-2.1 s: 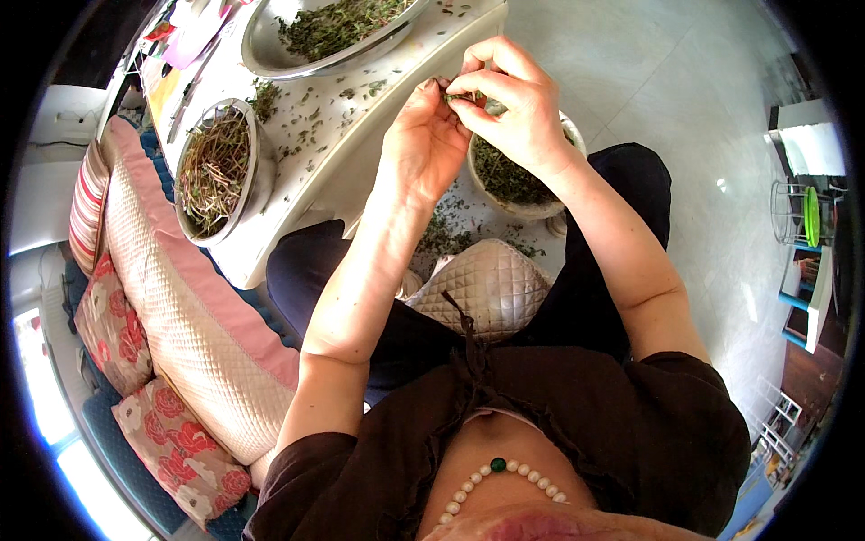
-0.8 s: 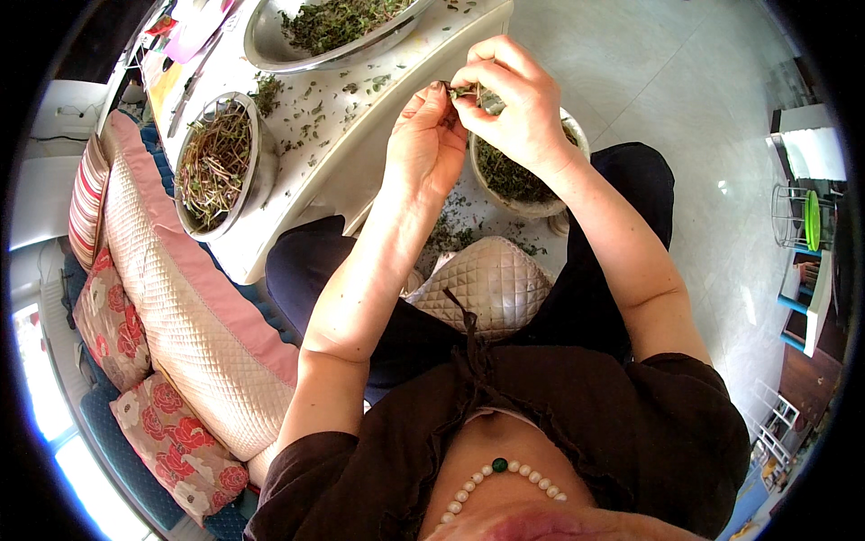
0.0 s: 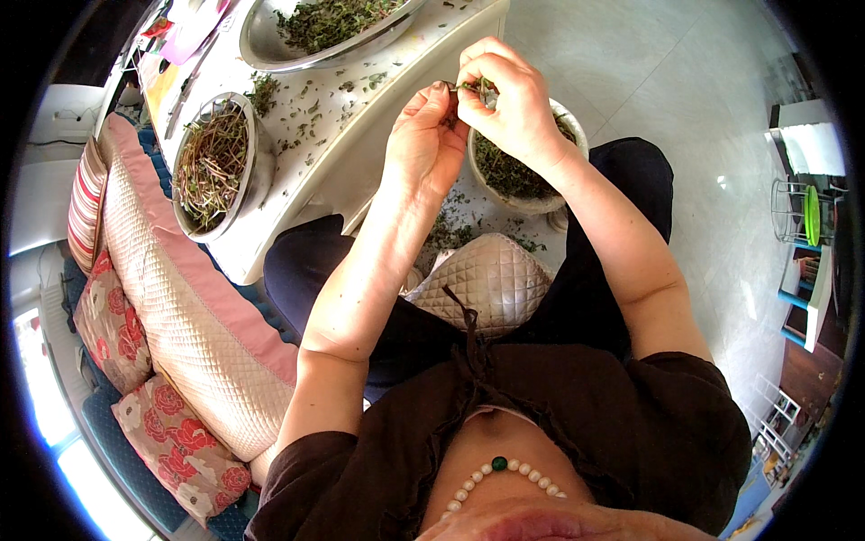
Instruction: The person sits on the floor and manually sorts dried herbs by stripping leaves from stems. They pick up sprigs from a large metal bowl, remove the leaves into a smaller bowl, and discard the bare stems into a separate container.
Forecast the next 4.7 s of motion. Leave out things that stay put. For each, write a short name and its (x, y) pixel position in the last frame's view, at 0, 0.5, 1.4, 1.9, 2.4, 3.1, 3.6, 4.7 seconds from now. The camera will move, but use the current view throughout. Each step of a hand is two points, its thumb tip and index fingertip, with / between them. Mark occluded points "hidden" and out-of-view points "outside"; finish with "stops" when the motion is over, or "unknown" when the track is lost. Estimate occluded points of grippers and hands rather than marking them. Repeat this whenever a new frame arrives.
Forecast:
thin herb sprig: (470, 88) (541, 72) (504, 84) (468, 89) (491, 97) (492, 86) (492, 82) (524, 67)
left hand: (431, 84)/(440, 87) (193, 128)/(197, 113) (479, 129)/(488, 125) (447, 107)/(456, 102) (443, 102)/(473, 107) (462, 110)/(471, 111) (466, 108)/(474, 110) (488, 95)/(478, 77)
right hand: (465, 89)/(473, 82) (531, 75)/(527, 64) (518, 38)/(493, 38) (496, 77)/(500, 83) (502, 71)/(488, 74) (502, 71)/(489, 72) (506, 67)/(491, 65) (544, 45)/(530, 47)

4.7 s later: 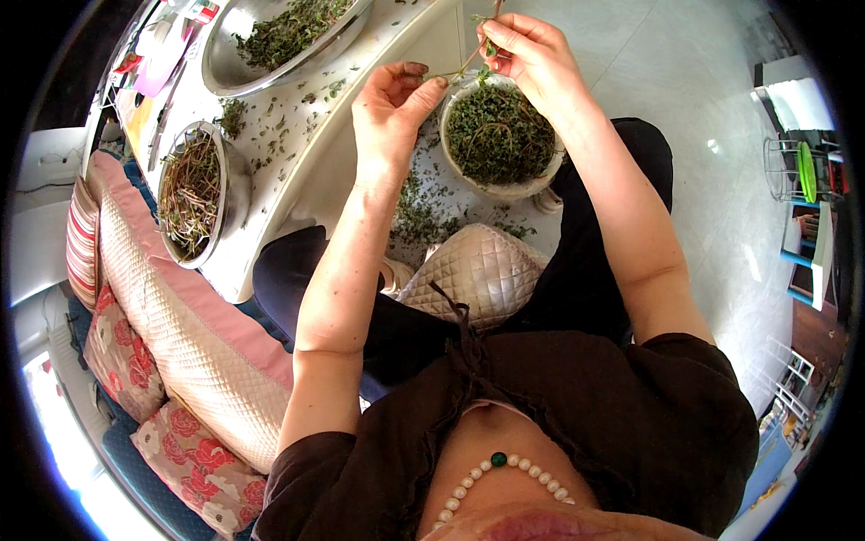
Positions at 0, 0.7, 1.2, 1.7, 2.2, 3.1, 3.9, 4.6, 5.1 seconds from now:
thin herb sprig: (476, 53) (475, 51) (484, 44) (475, 50) (485, 40) (475, 45) (480, 36) (459, 44) (480, 42)
left hand: (442, 87)/(431, 69) (425, 88)/(424, 81) (459, 103)/(465, 91) (451, 79)/(455, 75) (466, 97)/(460, 87) (449, 82)/(449, 73) (448, 100)/(451, 82) (434, 81)/(431, 72) (467, 103)/(467, 90)
right hand: (493, 26)/(480, 31) (491, 28)/(478, 31) (504, 18)/(493, 19) (486, 30)/(476, 30) (499, 18)/(493, 17) (476, 33)/(477, 36) (482, 28)/(479, 28) (452, 54)/(447, 58) (499, 17)/(487, 19)

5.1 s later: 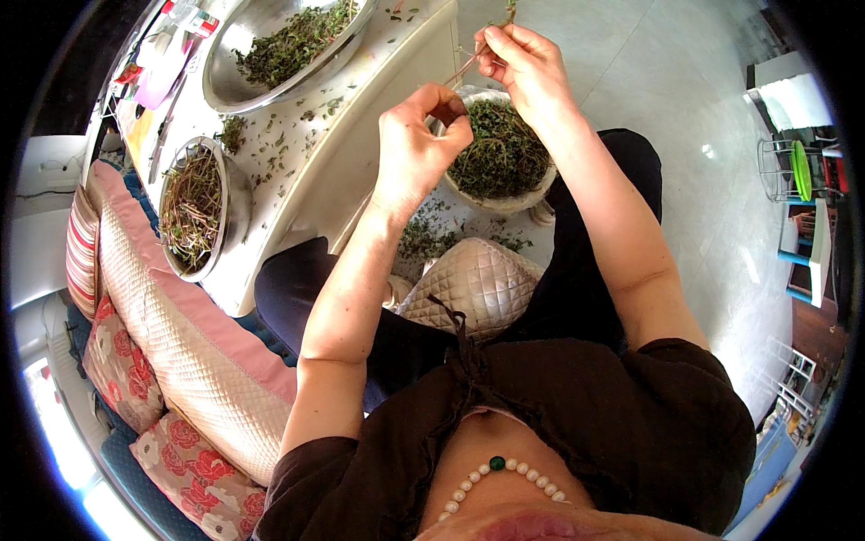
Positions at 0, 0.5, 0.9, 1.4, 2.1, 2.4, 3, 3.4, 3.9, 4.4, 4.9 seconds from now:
thin herb sprig: (473, 60) (461, 63) (455, 69) (438, 78) hidden hidden hidden hidden hidden hidden hidden
leafy red-stemmed herb sprig: hidden hidden hidden hidden hidden hidden hidden outside (310, 61) (438, 118) (465, 117)
left hand: (461, 121)/(461, 108) (430, 89)/(422, 75) (432, 109)/(431, 99) (428, 102)/(441, 103) (197, 117)/(197, 95) (160, 177)/(154, 167) (176, 163)/(170, 151) (172, 172)/(166, 160) (233, 109)/(231, 84) (398, 106)/(409, 98) (382, 108)/(404, 107)
right hand: (492, 34)/(480, 37) (464, 57)/(453, 59) (476, 47)/(461, 50) (451, 70)/(439, 67) (489, 100)/(484, 82) (458, 60)/(453, 52) outside outside (344, 34)/(330, 40) (444, 74)/(423, 67) (456, 97)/(442, 97)

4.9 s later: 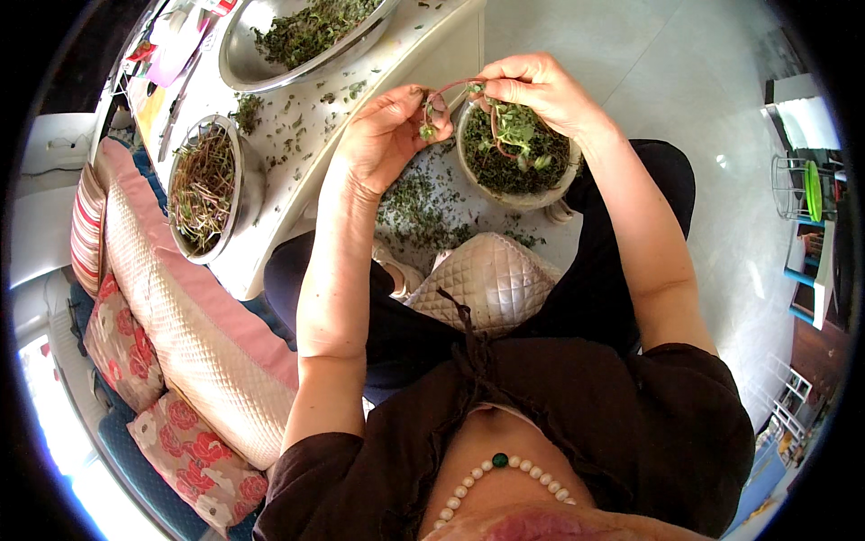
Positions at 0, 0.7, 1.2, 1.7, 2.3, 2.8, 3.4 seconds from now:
leafy red-stemmed herb sprig: (495, 111) (517, 119) (525, 116) (526, 108) (545, 100) (552, 108) (514, 119)
left hand: (411, 96)/(433, 95) (452, 120)/(461, 117) (459, 112)/(474, 110) (482, 111)/(484, 103) (459, 119)/(465, 115) (396, 85)/(402, 79) (459, 93)/(462, 87)
right hand: (487, 90)/(471, 89) (520, 98)/(507, 86) (528, 88)/(519, 79) (524, 83)/(514, 74) (544, 76)/(533, 67) (545, 71)/(537, 66) (493, 76)/(483, 72)

